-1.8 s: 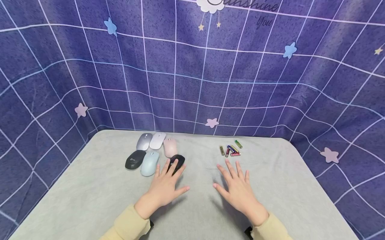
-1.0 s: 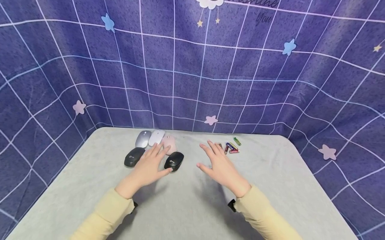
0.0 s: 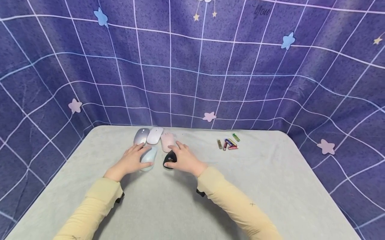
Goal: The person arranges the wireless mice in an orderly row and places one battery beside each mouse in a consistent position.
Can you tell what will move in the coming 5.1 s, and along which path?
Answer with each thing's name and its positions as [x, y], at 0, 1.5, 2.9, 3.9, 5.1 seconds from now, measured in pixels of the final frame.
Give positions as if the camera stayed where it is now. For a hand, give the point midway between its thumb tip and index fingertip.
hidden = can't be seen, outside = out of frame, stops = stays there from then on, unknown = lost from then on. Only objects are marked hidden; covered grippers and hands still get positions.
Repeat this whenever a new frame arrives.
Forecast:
glossy black mouse: [172, 159] [172, 159] [208, 151] [220, 164] [221, 163]
right hand: [163, 155] [163, 161] [199, 155] [212, 168] [212, 167]

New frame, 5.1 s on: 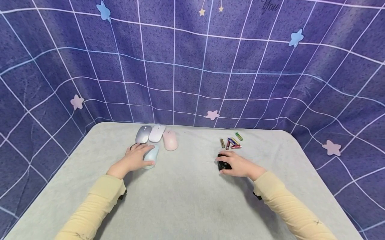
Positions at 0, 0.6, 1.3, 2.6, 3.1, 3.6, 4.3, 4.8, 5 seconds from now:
light blue mouse: [151, 156] [151, 156] [152, 157] [152, 158] [155, 160] [162, 156] [178, 156] [189, 159] [191, 160]
left hand: [150, 154] [155, 154] [157, 153] [158, 154] [160, 154] [166, 150] [183, 149] [192, 153] [195, 154]

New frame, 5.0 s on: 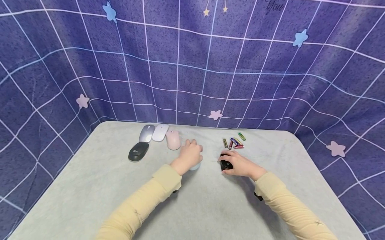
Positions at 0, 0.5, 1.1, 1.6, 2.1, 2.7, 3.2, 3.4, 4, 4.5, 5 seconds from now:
left hand: [198, 154] [203, 157] [203, 158] [203, 160] [204, 158] [202, 150] [196, 135] [193, 132] [183, 131] [178, 133] [178, 135]

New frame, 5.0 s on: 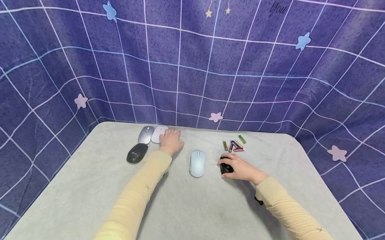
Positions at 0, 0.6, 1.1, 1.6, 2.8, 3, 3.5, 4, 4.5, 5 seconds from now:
pink mouse: hidden hidden hidden hidden [171, 148] [171, 150] [171, 156] [172, 160] stops
left hand: [178, 136] [177, 137] [175, 139] [175, 139] [175, 142] [175, 143] [175, 148] [176, 153] [177, 156] [176, 157]

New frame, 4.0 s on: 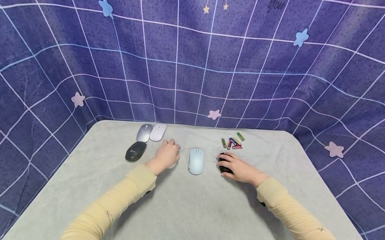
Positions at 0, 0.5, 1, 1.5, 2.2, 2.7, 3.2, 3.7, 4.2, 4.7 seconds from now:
left hand: [175, 151] [175, 154] [175, 154] [175, 154] [176, 153] [172, 148] [161, 147] [151, 146] [145, 146] [144, 147]

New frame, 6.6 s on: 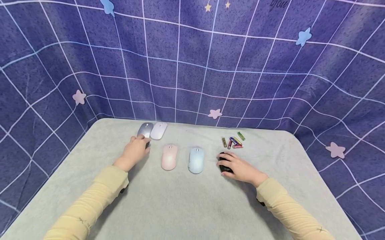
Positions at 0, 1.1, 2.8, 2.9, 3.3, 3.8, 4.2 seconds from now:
flat dark gray mouse: [143, 147] [150, 153] [166, 183] [166, 183] [167, 184] stops
left hand: [146, 143] [153, 150] [168, 180] [168, 181] [169, 182] stops

